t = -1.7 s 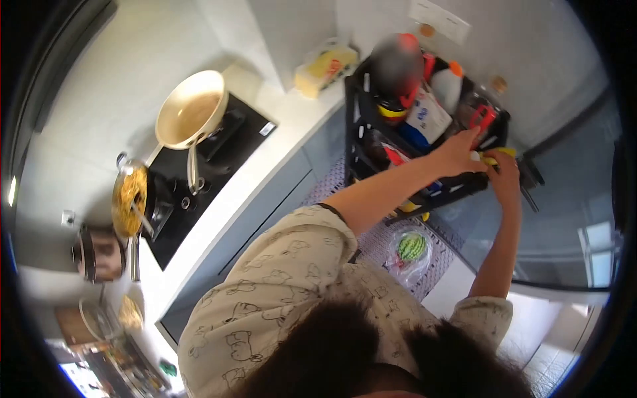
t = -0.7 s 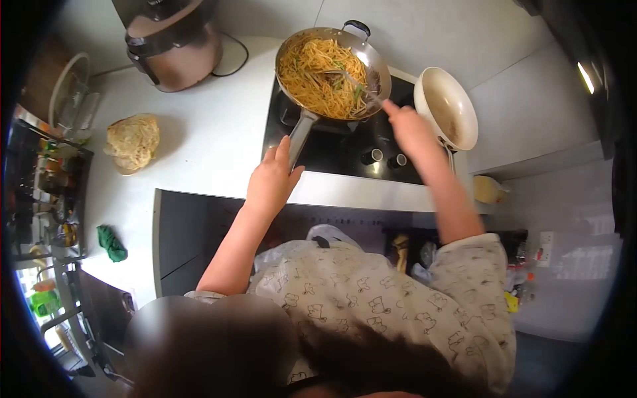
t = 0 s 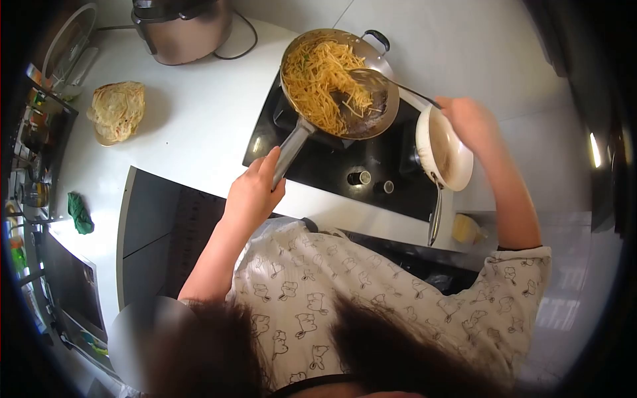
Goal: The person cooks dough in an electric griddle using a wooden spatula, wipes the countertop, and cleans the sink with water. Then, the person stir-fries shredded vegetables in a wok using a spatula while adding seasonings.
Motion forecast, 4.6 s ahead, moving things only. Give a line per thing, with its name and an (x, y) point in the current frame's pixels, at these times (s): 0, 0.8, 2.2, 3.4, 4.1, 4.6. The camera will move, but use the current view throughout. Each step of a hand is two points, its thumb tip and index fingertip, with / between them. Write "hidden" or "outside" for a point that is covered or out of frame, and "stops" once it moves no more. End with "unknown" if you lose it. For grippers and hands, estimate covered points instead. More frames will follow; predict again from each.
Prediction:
metal spatula: (400, 87) (371, 46) (381, 67) (406, 103) (401, 99) (362, 75)
shredded vegetables: (322, 84) (321, 88) (324, 89) (320, 89) (326, 89) (339, 90)
left hand: (279, 182)/(275, 150) (279, 182)/(274, 149) (266, 175)/(265, 142) (245, 159)/(253, 127) (236, 143)/(237, 117) (237, 145)/(235, 121)
right hand: (441, 109)/(438, 101) (411, 59)/(412, 58) (425, 79)/(435, 85) (454, 106)/(462, 99) (437, 88)/(448, 82) (396, 72)/(412, 71)

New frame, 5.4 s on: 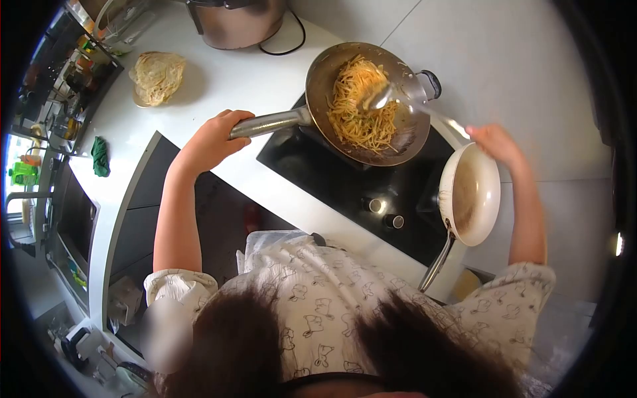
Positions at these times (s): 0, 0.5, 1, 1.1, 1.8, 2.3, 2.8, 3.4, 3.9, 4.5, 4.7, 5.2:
metal spatula: (423, 108) (409, 121) (386, 123) (378, 128) (434, 114) (419, 94) (409, 114) (438, 108) (406, 82) (376, 135) (387, 111) (367, 113)
shredded vegetables: (362, 105) (363, 105) (357, 99) (356, 96) (356, 95) (353, 103) (349, 119) (361, 96) (355, 104) (346, 107) (353, 98) (348, 94)
left hand: (245, 141)/(251, 118) (244, 140)/(249, 118) (243, 140)/(249, 118) (243, 140)/(249, 118) (243, 139)/(248, 118) (244, 141)/(248, 119) (247, 142)/(250, 121) (251, 151)/(253, 128) stops
right hand: (466, 127)/(483, 144) (441, 165)/(441, 161) (407, 174)/(408, 157) (407, 180)/(407, 162) (471, 132)/(475, 141) (460, 107)/(472, 115) (465, 156)/(474, 158) (473, 128)/(479, 134) (443, 101)/(441, 96) (416, 198)/(413, 167) (413, 166)/(415, 149) (395, 168)/(399, 146)

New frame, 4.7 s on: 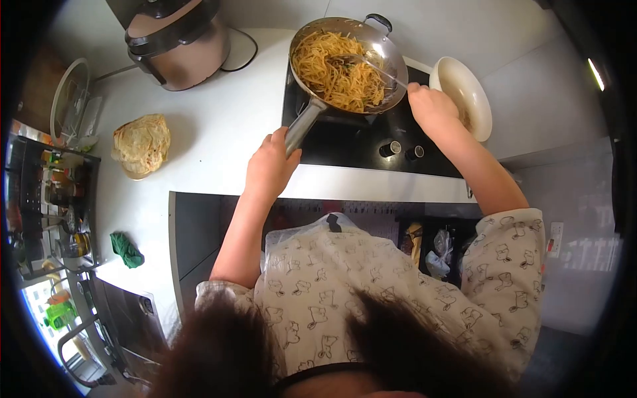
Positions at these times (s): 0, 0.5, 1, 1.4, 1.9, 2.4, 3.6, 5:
steel wok: (348, 67) (350, 67) (348, 68) (335, 66) (352, 63) stops
metal spatula: (378, 70) (365, 78) (382, 66) (383, 92) (385, 108) stops
soy sauce bottle with red cap: hidden hidden hidden hidden (529, 247) (529, 247) (537, 206) hidden
shredded vegetables: (337, 71) (333, 70) (340, 69) (341, 64) (347, 62) stops
left hand: (295, 152)/(285, 133) (295, 151)/(283, 131) (297, 151)/(285, 131) (288, 154)/(282, 130) (395, 159)/(379, 140) (534, 190)/(539, 173) (592, 220)/(598, 215) unknown
right hand: (423, 102)/(417, 89) (413, 110)/(407, 92) (415, 93)/(417, 91) (398, 132)/(400, 130) (515, 242)/(510, 236) (532, 264)/(534, 262) (570, 214)/(568, 202) unknown

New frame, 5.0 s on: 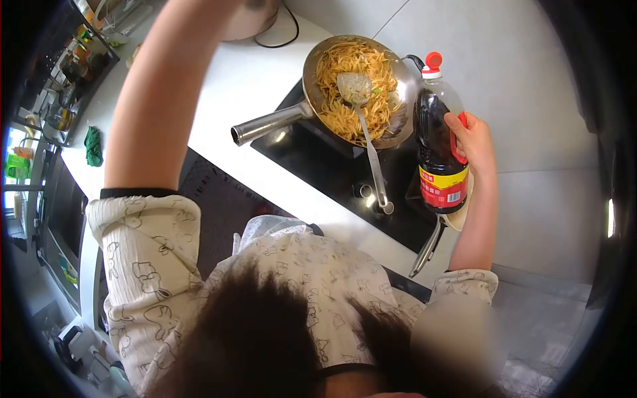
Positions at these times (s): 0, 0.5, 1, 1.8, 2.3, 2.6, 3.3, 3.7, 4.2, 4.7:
metal spatula: (368, 141) (368, 141) (368, 141) (368, 141) (368, 141) (368, 141) (368, 141) (368, 141) (368, 141) (391, 124)
soy sauce bottle with red cap: hidden (434, 144) (423, 149) (430, 146) (547, 341) (501, 392) (478, 362) (456, 348) (460, 367) hidden

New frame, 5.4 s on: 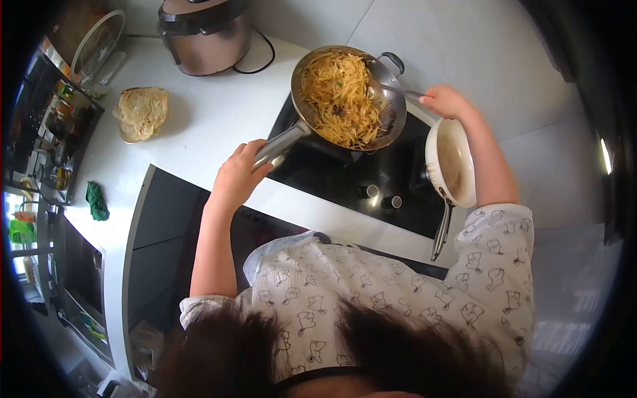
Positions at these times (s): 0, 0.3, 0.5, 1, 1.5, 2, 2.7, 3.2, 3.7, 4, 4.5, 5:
metal spatula: (398, 91) (401, 77) (367, 61) (393, 139) (416, 100) (381, 102) (391, 104) (395, 137) (410, 92) (389, 79) (389, 113) (386, 99)
shredded vegetables: (340, 99) (338, 101) (337, 107) (338, 111) (336, 104) (336, 113) (335, 102) (334, 108) (335, 99) (333, 104) (330, 116) (334, 99)
right hand: (425, 100)/(432, 107) (441, 87)/(445, 87) (409, 67)/(411, 68) (464, 177)/(449, 156) (457, 110)/(459, 113) (435, 126)/(421, 113) (440, 139)/(427, 120) (460, 170)/(438, 148) (447, 97)/(448, 105) (433, 88)/(429, 89) (466, 144)/(442, 122) (435, 123)/(433, 110)

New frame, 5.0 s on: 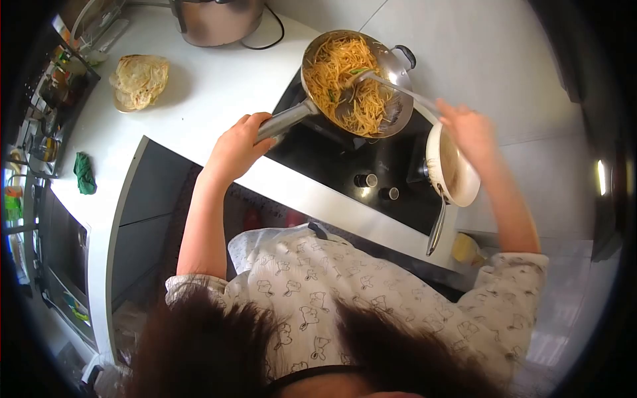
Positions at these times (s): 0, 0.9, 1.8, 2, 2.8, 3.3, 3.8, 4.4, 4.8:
metal spatula: (400, 90) (410, 89) (425, 138) (392, 95) (396, 52) (405, 126) (386, 60) (380, 104) (374, 88)
shredded vegetables: (346, 84) (357, 85) (358, 88) (351, 82) (341, 88) (345, 97) (349, 83) (345, 83) (344, 85)
right hand: (449, 120)/(447, 107) (456, 100)/(449, 84) (469, 169)/(465, 157) (433, 127)/(432, 120) (438, 67)/(435, 65) (482, 173)/(460, 146) (428, 100)/(420, 83) (423, 155)/(408, 129) (406, 133)/(396, 108)

